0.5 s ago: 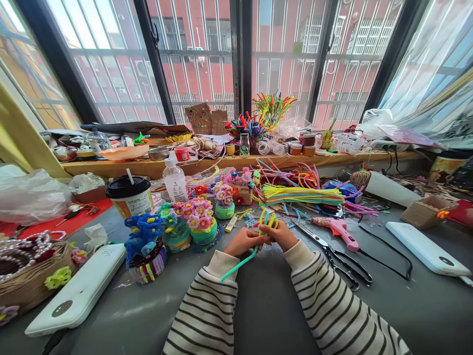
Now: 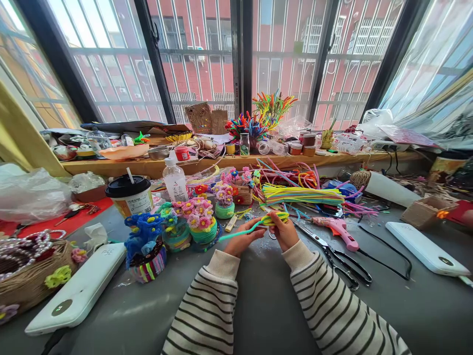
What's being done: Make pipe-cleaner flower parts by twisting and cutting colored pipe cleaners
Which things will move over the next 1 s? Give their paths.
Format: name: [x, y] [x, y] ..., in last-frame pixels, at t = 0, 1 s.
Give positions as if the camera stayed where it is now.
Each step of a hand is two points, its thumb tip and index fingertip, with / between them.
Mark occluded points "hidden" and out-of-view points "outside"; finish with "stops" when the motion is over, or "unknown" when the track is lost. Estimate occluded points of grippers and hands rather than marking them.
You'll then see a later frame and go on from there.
left hand: [264, 230]/[267, 220] [265, 228]/[264, 238]
right hand: [272, 213]/[269, 216] [262, 221]/[259, 225]

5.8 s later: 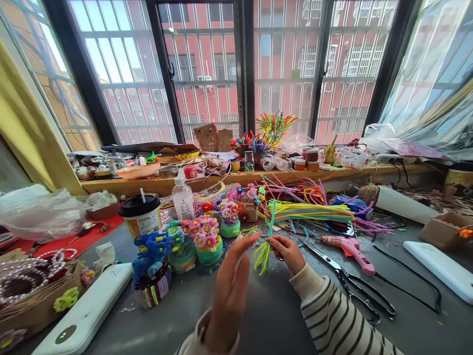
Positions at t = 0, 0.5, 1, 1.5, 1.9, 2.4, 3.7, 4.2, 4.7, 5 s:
yellow and teal pipe-cleaner bundle: [267, 247] [269, 240] [274, 239] [266, 232] [260, 227] [262, 229] [269, 227] [276, 234] stops
large black-handled scissors: [342, 274] [342, 274] [342, 274] [342, 270] [343, 274] [347, 282] [292, 286] [286, 284] stops
left hand: [251, 271]/[250, 244] [268, 248]/[268, 256] [265, 246]/[266, 257] unknown
right hand: [271, 240]/[268, 243] [274, 236]/[271, 241] [283, 228]/[278, 233] [338, 272]/[338, 268] [359, 298]/[355, 288] [359, 293]/[356, 298] [309, 310]/[300, 315] [293, 300]/[295, 309] [290, 303]/[301, 310] [291, 299]/[296, 309]

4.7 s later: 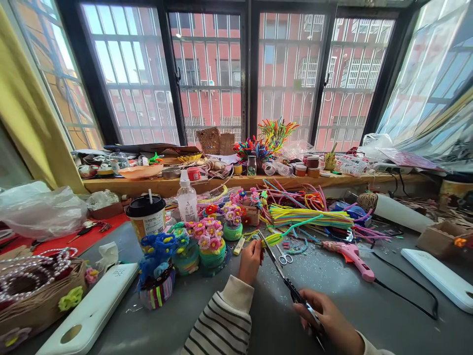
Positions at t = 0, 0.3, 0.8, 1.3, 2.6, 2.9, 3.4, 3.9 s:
yellow and teal pipe-cleaner bundle: [279, 237] [280, 237] [280, 238] [280, 238] [280, 238] [279, 240] [274, 237] [269, 233]
large black-handled scissors: [291, 287] [290, 284] [286, 280] [285, 279] [286, 278] [286, 278] [284, 276] [285, 271]
right hand: [294, 304]/[304, 312] [295, 300]/[299, 311] [292, 294]/[290, 305] [288, 293]/[290, 307] [290, 292]/[293, 301] [290, 296]/[295, 303] [287, 294]/[293, 301] [294, 283]/[292, 292]

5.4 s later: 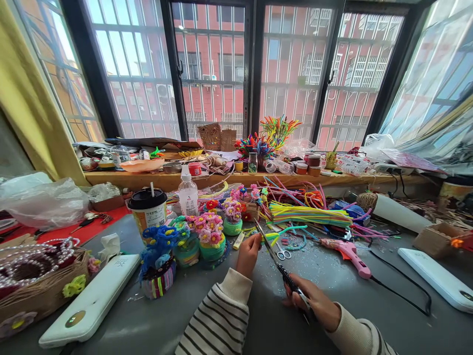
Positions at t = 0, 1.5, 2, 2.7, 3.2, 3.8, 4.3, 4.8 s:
yellow and teal pipe-cleaner bundle: [276, 236] [273, 241] [273, 241] [270, 241] [279, 222] [264, 235] stops
large black-handled scissors: [285, 274] [334, 268] [337, 272] [339, 275] stops
left hand: [261, 235]/[260, 247] [250, 233]/[252, 230] [251, 235]/[251, 235] [249, 235]/[250, 231] [249, 239]/[250, 233] [265, 234]/[263, 241] [262, 233]/[261, 237] [262, 233]/[260, 236]
right hand: [291, 293]/[290, 298] [335, 281]/[332, 276] [352, 293]/[347, 286] [277, 237]/[274, 240] [279, 226]/[279, 227] [267, 237]/[268, 240] [273, 232]/[276, 237] [275, 230]/[269, 238]

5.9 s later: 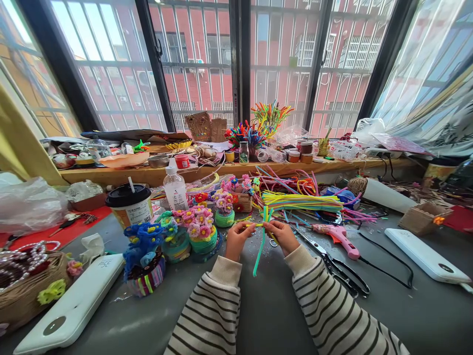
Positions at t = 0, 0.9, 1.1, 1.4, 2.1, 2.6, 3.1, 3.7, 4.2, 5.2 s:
yellow and teal pipe-cleaner bundle: [264, 225] [259, 231] [262, 228] [267, 231] [235, 322] [235, 317] [245, 272] [263, 225] [262, 229] [261, 230]
left hand: [255, 225]/[255, 226] [257, 227]/[254, 229] [255, 226]/[255, 227] [250, 219]/[249, 226] [257, 220]/[255, 223] [259, 223]/[256, 225] [258, 225]/[256, 230] [256, 224]/[254, 227] [258, 228]/[258, 226] [262, 234]/[259, 233]
right hand: [265, 224]/[266, 230] [258, 234]/[262, 239] [260, 228]/[264, 235] [266, 231]/[263, 234] [244, 330]/[246, 330] [243, 325]/[247, 325] [246, 272]/[243, 276] [262, 225]/[266, 232] [263, 229]/[262, 235] [265, 226]/[268, 231]

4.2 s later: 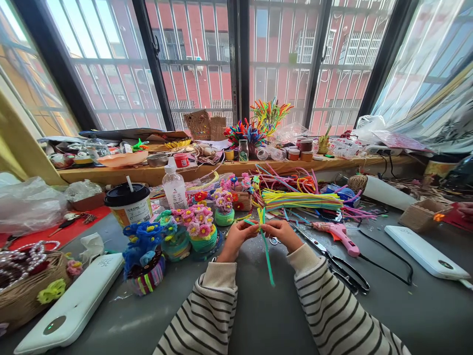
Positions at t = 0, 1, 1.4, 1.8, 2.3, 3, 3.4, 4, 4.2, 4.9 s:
left hand: [258, 226]/[258, 224] [262, 232]/[259, 231] [259, 229]/[256, 227] [258, 227]/[251, 221] [257, 227]/[246, 216] [261, 230]/[260, 232] [263, 232]/[261, 234] [257, 225]/[257, 226] [259, 228]/[260, 229] [261, 230]/[259, 231]
right hand: [263, 227]/[262, 234] [265, 224]/[268, 230] [269, 220]/[268, 223] [273, 215]/[271, 218] [275, 215]/[273, 215] [269, 219]/[266, 221] stops

